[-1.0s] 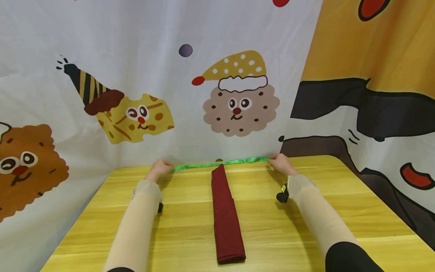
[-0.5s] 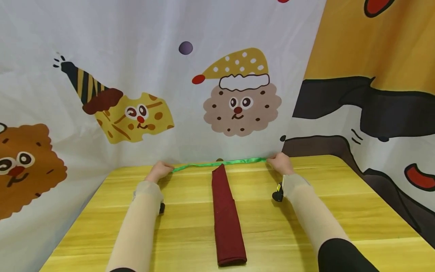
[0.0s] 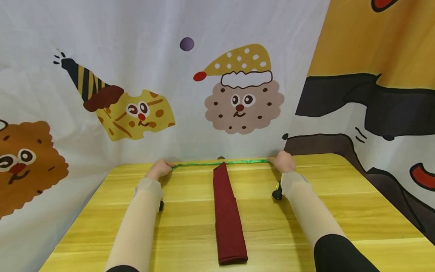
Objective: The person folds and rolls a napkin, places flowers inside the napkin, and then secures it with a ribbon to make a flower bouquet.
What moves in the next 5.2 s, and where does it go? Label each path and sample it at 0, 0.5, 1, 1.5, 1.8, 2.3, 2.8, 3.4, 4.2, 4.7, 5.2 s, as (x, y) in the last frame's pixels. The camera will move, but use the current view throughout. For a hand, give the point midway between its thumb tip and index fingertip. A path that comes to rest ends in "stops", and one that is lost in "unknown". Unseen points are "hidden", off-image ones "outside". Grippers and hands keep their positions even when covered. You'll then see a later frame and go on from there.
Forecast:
green satin ribbon: (219, 163) (220, 163) (227, 161) (228, 164) (229, 166) (229, 169) (230, 171) stops
right hand: (273, 163) (275, 163) (278, 162) (277, 165) (275, 168) (271, 170) (275, 173) (280, 173) (286, 173) stops

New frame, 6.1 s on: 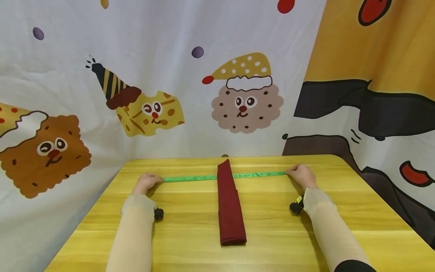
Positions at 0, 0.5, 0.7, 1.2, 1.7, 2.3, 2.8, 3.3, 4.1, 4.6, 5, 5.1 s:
green satin ribbon: (235, 176) (236, 180) (237, 181) (237, 184) (238, 186) stops
left hand: (162, 182) (161, 186) (161, 188) (157, 192) (156, 192) (154, 192) (156, 192) (161, 183) (200, 177) (217, 176) stops
right hand: (290, 174) (293, 178) (294, 180) (295, 183) (296, 183) (296, 183) (297, 181) (290, 161) (246, 170) (238, 174) stops

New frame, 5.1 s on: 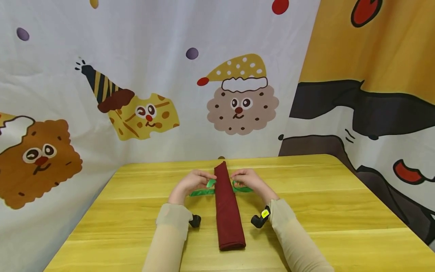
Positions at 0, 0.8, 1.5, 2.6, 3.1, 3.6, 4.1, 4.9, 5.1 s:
green satin ribbon: (237, 190) (235, 189) (223, 183) (224, 185) (226, 183) (223, 181) stops
left hand: (213, 180) (219, 181) (221, 183) (226, 182) (225, 177) (216, 171) (193, 165) (166, 164) (162, 167)
right hand: (232, 178) (232, 181) (225, 186) (225, 181) (225, 180) (230, 173) (247, 165) (271, 161) (275, 163)

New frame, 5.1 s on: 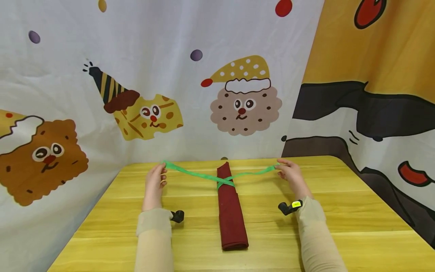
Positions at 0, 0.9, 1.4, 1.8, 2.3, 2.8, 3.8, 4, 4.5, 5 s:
left hand: (166, 166) (169, 189) (167, 191) (165, 182) (202, 168) (220, 177) (220, 188) (218, 189) (220, 189) (222, 192)
right hand: (278, 164) (279, 176) (279, 178) (282, 174) (258, 164) (236, 175) (235, 180) stops

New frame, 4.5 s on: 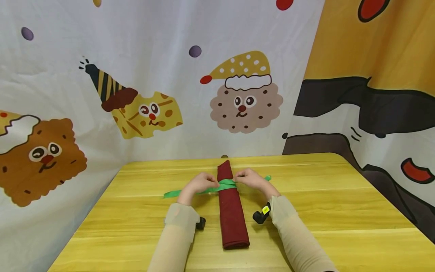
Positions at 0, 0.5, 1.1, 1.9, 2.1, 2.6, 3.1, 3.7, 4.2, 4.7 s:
right hand: (234, 180) (236, 177) (230, 181) (232, 183) (228, 185) (227, 185) (235, 183) (227, 185) (234, 182) (231, 185)

